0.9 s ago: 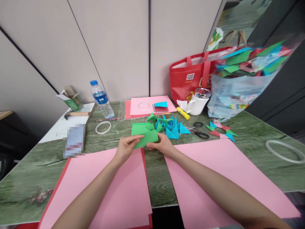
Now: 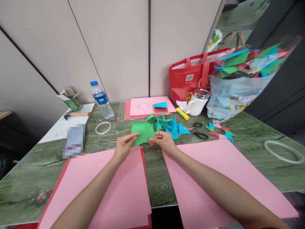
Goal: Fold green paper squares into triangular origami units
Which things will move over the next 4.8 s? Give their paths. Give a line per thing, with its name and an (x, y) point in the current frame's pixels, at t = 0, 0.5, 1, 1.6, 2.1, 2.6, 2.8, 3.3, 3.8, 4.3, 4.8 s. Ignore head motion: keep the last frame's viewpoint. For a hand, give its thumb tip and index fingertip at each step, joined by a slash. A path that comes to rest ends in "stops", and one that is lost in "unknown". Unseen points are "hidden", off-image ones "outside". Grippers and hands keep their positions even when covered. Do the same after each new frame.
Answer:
left hand: (137, 138)/(139, 134) (136, 136)/(137, 132) (145, 144)/(148, 136) (139, 139)/(138, 127) (146, 157)/(148, 137) (146, 154)/(148, 148) (146, 148)/(147, 140) (146, 145)/(143, 137) (144, 143)/(145, 138) (144, 143)/(144, 139) (145, 143)/(144, 141)
right hand: (150, 140)/(154, 136) (151, 136)/(152, 133) (150, 136)/(150, 129) (151, 139)/(148, 131) (154, 132)/(152, 129) (154, 134)/(151, 135) (154, 134)/(150, 134) (147, 146)/(146, 136) (148, 144)/(148, 138) (147, 146)/(147, 140) (146, 147)/(147, 140)

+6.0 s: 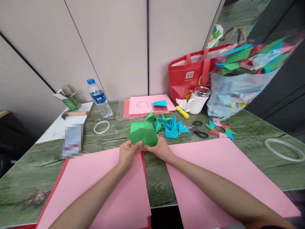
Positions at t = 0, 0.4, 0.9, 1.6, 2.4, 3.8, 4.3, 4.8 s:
left hand: (143, 142)/(141, 142) (142, 141)/(140, 141) (144, 145)/(143, 141) (139, 141)/(139, 132) (137, 138)/(139, 133) (145, 145)/(143, 135) (141, 140)/(143, 135) (145, 145)/(145, 139)
right hand: (145, 147)/(146, 141) (145, 148)/(145, 141) (144, 144)/(146, 142) (147, 141)/(149, 136) (150, 139)/(144, 138) (148, 138)/(151, 138) stops

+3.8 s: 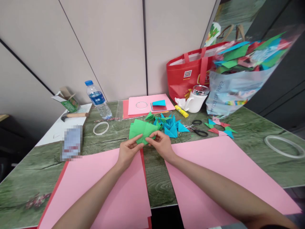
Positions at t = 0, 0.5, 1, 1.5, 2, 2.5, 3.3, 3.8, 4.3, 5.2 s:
green origami paper square: (144, 132) (144, 133) (144, 132) (144, 132) (142, 131) (143, 134) (141, 138) (143, 137) (144, 134) (144, 134)
left hand: (145, 145)/(143, 135) (140, 140)/(142, 136) (145, 145)/(144, 140) (144, 145)/(144, 139) (140, 143)/(140, 137) (136, 138)/(133, 128) (134, 137)/(134, 131) unknown
right hand: (147, 138)/(150, 138) (147, 139)/(151, 138) (146, 140)/(151, 138) (145, 144)/(149, 138) (152, 138)/(150, 134) (149, 141)/(147, 136) (147, 145)/(140, 143) (143, 149)/(142, 146) (145, 141)/(149, 139) (146, 141)/(144, 140)

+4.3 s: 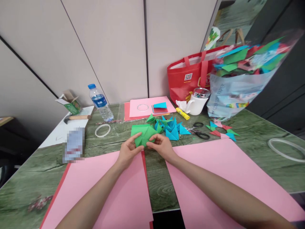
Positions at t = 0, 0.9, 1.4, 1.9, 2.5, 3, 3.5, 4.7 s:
left hand: (144, 147)/(142, 133) (142, 144)/(142, 134) (144, 146)/(143, 135) (144, 146)/(142, 135) (145, 146)/(143, 136) (144, 147)/(142, 136) (139, 145)/(140, 135) (138, 142)/(139, 134)
right hand: (147, 144)/(151, 141) (147, 143)/(146, 142) (148, 142)/(147, 141) (148, 142)/(147, 141) (147, 143)/(147, 141) (147, 146)/(149, 142) (156, 138)/(153, 136) (146, 152)/(144, 143)

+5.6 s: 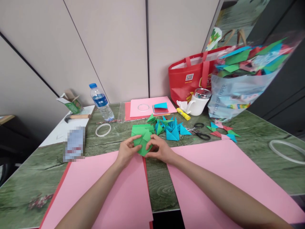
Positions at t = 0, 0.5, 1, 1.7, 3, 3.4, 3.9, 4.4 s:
left hand: (143, 146)/(141, 136) (142, 144)/(142, 136) (145, 148)/(144, 137) (144, 145)/(145, 137) (145, 144)/(142, 150) stops
right hand: (145, 157)/(147, 150) (147, 146)/(150, 143) (147, 144)/(151, 142) (147, 146)/(151, 141) (148, 146)/(148, 143) (147, 146)/(149, 143) (147, 146)/(148, 142) (150, 139)/(153, 141)

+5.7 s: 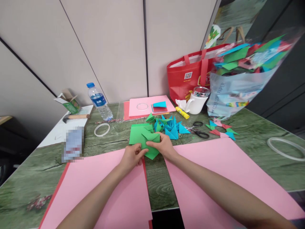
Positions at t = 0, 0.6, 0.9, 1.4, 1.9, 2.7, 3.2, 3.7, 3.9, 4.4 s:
left hand: (149, 151)/(141, 157) (148, 148)/(144, 151) (148, 147)/(145, 153) (147, 147)/(143, 153) (145, 146)/(142, 153) (141, 144)/(136, 153) (141, 143)/(135, 154) (143, 144)/(137, 155) (144, 146)/(139, 155) (145, 147)/(144, 149)
right hand: (147, 143)/(151, 139) (148, 142)/(150, 138) (148, 141)/(149, 137) (147, 142)/(149, 137) (147, 144)/(148, 138) (146, 147)/(146, 139) (146, 150)/(145, 141) (146, 150)/(145, 141) (146, 147)/(146, 139) (150, 139)/(152, 134)

